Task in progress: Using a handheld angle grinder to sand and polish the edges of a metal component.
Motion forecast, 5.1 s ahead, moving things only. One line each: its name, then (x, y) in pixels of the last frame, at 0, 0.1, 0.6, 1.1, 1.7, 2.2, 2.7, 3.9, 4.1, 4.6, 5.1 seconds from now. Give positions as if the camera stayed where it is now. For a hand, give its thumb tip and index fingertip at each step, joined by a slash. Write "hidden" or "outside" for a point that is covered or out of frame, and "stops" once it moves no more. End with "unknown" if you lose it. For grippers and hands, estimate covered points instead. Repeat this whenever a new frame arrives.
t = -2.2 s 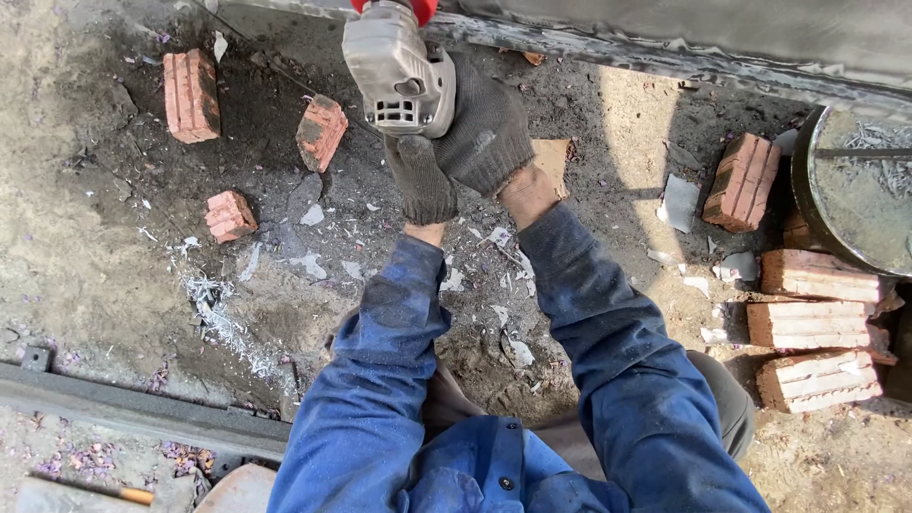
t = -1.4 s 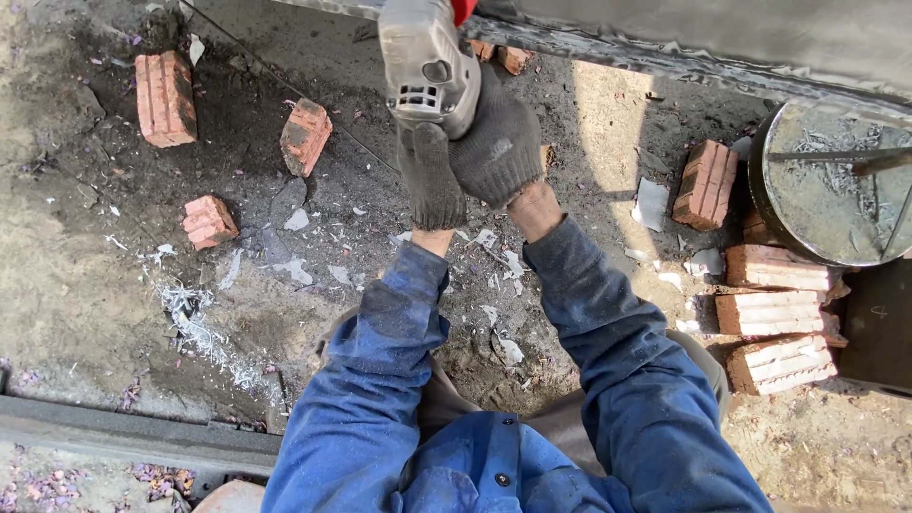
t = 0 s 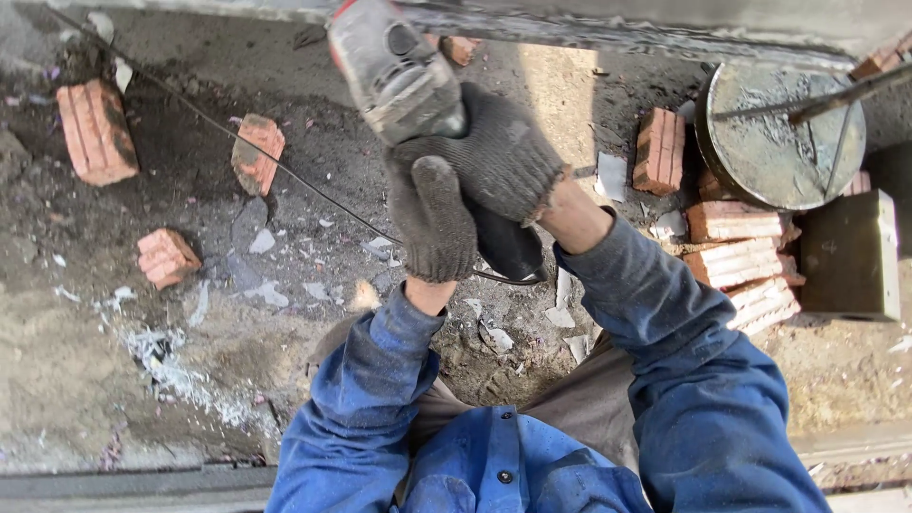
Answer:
angle grinder with red cup brush: (416, 114) (424, 112) (599, 121) (534, 108) (666, 131) (692, 127) (685, 165) (712, 138) (685, 124) (723, 140) (712, 133)
left hand: (433, 167)/(422, 129) (436, 164)/(416, 129) (628, 157)/(571, 138) (552, 139)/(533, 122) (695, 176)/(632, 133) (725, 159)/(674, 136) (708, 187)/(671, 161) (738, 180)/(702, 152) (692, 183)/(672, 143) (724, 189)/(702, 158) (712, 180)/(712, 149)
right hand: (416, 155)/(436, 111) (420, 159)/(436, 114) (584, 162)/(575, 140) (561, 145)/(544, 109) (659, 167)/(661, 150) (693, 162)/(680, 135) (682, 186)/(680, 173) (699, 183)/(704, 154) (672, 159)/(689, 130) (705, 180)/(706, 145) (700, 144)/(720, 138)

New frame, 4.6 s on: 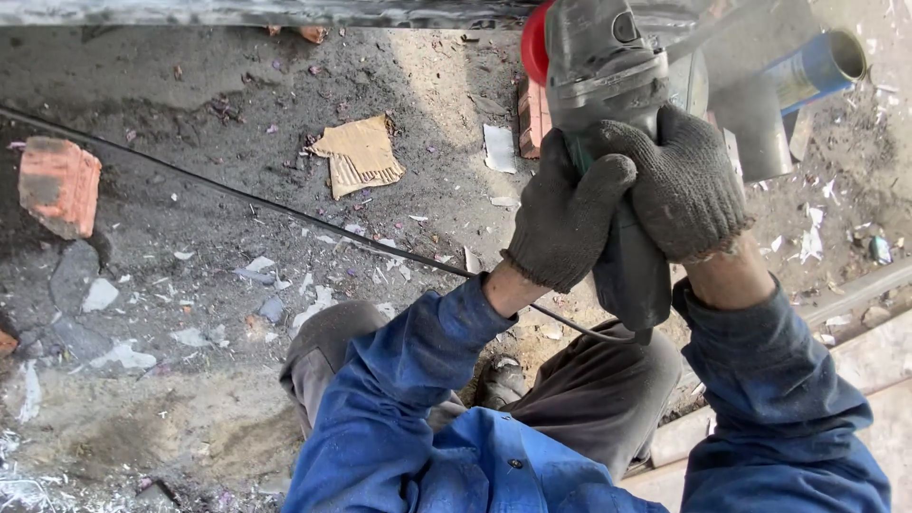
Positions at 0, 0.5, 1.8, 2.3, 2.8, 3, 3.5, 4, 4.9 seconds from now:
angle grinder with red cup brush: (607, 117) (595, 110) (498, 94) (616, 101) (578, 96) (609, 74) (631, 80) (452, 64) (526, 82)
left hand: (617, 168)/(589, 136) (605, 161)/(597, 126) (499, 181)/(514, 123) (628, 136)/(613, 115) (573, 135)/(560, 109) (591, 153)/(558, 122) (603, 182)/(584, 162) (413, 161)/(381, 112) (483, 154)/(469, 85)
right hand: (596, 158)/(591, 122) (586, 123)/(602, 114) (484, 143)/(539, 100) (619, 99)/(605, 102) (582, 98)/(575, 106) (615, 81)/(596, 104) (642, 85)/(604, 103) (421, 117)/(419, 83) (480, 110)/(489, 77)

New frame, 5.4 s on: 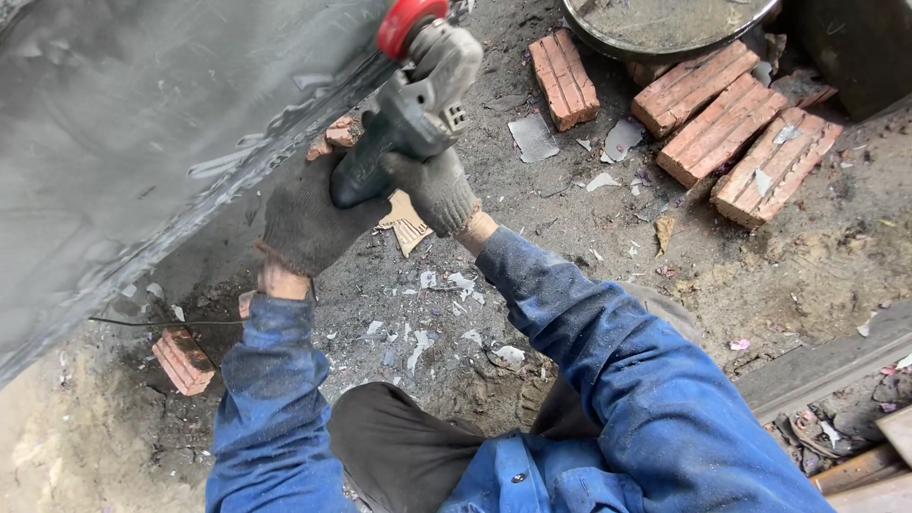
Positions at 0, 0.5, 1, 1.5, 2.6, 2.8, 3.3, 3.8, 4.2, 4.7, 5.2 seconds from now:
angle grinder with red cup brush: (413, 111) (375, 136) (382, 131) (386, 124) (393, 118) (384, 130) (422, 98) (424, 94) (395, 115) (438, 83) (350, 160)
left hand: (389, 203)/(353, 154) (358, 227)/(326, 175) (362, 220)/(336, 174) (368, 215)/(338, 169) (382, 204)/(356, 167) (383, 212)/(360, 183) (403, 187)/(378, 160) (402, 184)/(371, 156) (386, 203)/(358, 176) (407, 173)/(378, 140) (357, 239)/(341, 223)
right hand: (383, 163)/(389, 125) (348, 195)/(353, 156) (348, 185)/(353, 148) (357, 181)/(362, 148) (365, 178)/(370, 143) (354, 203)/(350, 134) (389, 155)/(399, 124) (384, 151)/(397, 122) (363, 173)/(368, 132) (401, 130)/(410, 101) (331, 234)/(330, 197)

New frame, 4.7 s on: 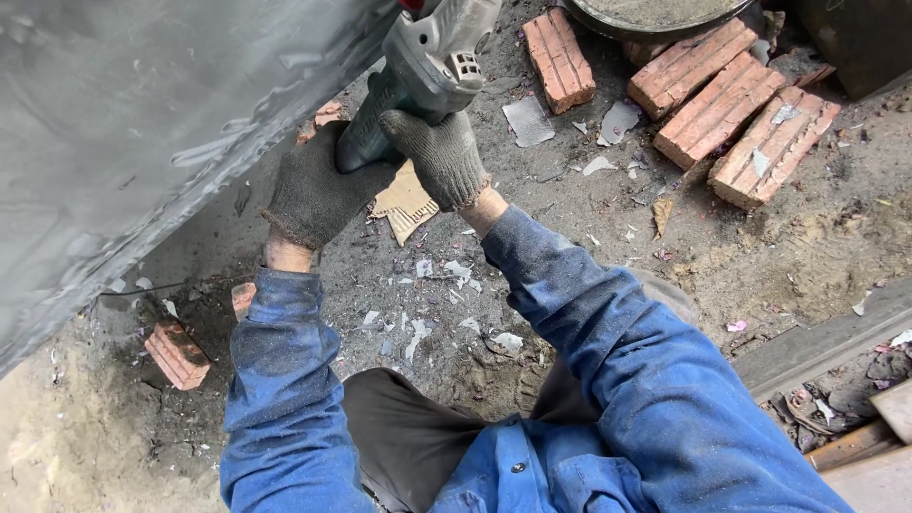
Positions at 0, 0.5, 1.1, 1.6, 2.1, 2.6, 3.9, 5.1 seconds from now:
angle grinder with red cup brush: (422, 71) (335, 156) (418, 71) (339, 160) (336, 158) (351, 142) (305, 185) (311, 162)
left hand: (394, 167)/(363, 134) (347, 236)/(330, 220) (404, 171)/(381, 151) (350, 233)/(327, 210) (331, 243)/(299, 201) (337, 228)/(307, 189) (326, 235)/(326, 215) (337, 222)/(367, 214)
right hand: (385, 123)/(394, 91) (318, 233)/(316, 195) (388, 127)/(395, 98) (326, 235)/(314, 177) (317, 226)/(304, 162) (318, 207)/(317, 164) (292, 256)/(303, 200) (289, 242)/(302, 178)

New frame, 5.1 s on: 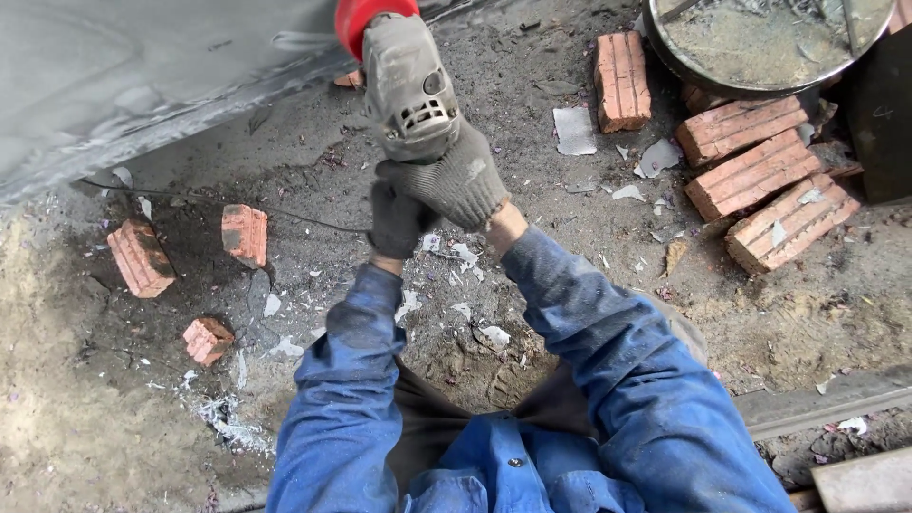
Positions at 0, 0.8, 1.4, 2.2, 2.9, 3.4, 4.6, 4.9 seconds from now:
angle grinder with red cup brush: (413, 108) (567, 70) (597, 63) (656, 44) (421, 115) (402, 162) (432, 151) (454, 141)
left hand: (408, 176)/(430, 179) (607, 148)/(649, 157) (647, 149)/(683, 147) (671, 135)/(709, 142) (444, 178)/(460, 167) (435, 189)/(430, 176) (438, 186)/(448, 192) (464, 191)/(465, 177)
right hand: (381, 176)/(407, 119) (542, 106)/(534, 88) (577, 103)/(570, 75) (612, 49)/(624, 29) (393, 172)/(421, 111) (385, 210)/(404, 137) (403, 204)/(425, 146) (423, 199)/(447, 140)

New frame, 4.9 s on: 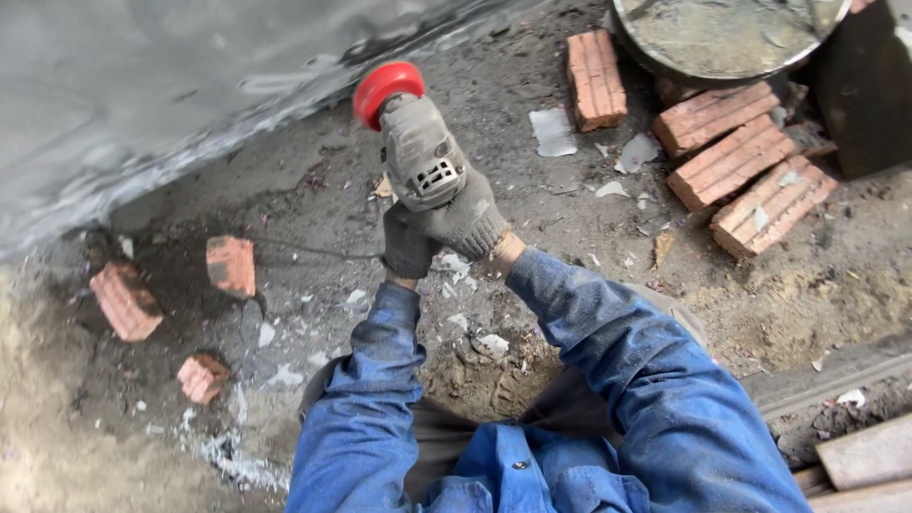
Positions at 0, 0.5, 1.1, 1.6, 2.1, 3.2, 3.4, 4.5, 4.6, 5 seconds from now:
angle grinder with red cup brush: (422, 160) (494, 120) (491, 74) outside outside outside outside outside outside outside
left hand: (437, 207)/(437, 193) (479, 177)/(471, 176) (467, 155)/(473, 166) (453, 86)/(444, 68) (392, 105)/(376, 73) (423, 94)/(398, 60) (426, 85)/(417, 58) (319, 57)/outside (327, 46)/outside (272, 77)/(172, 12)
right hand: (398, 220)/(414, 160) (457, 185)/(475, 138) (461, 132)/(481, 88) (416, 9)/outside (313, 40)/outside (363, 7)/outside outside outside outside outside

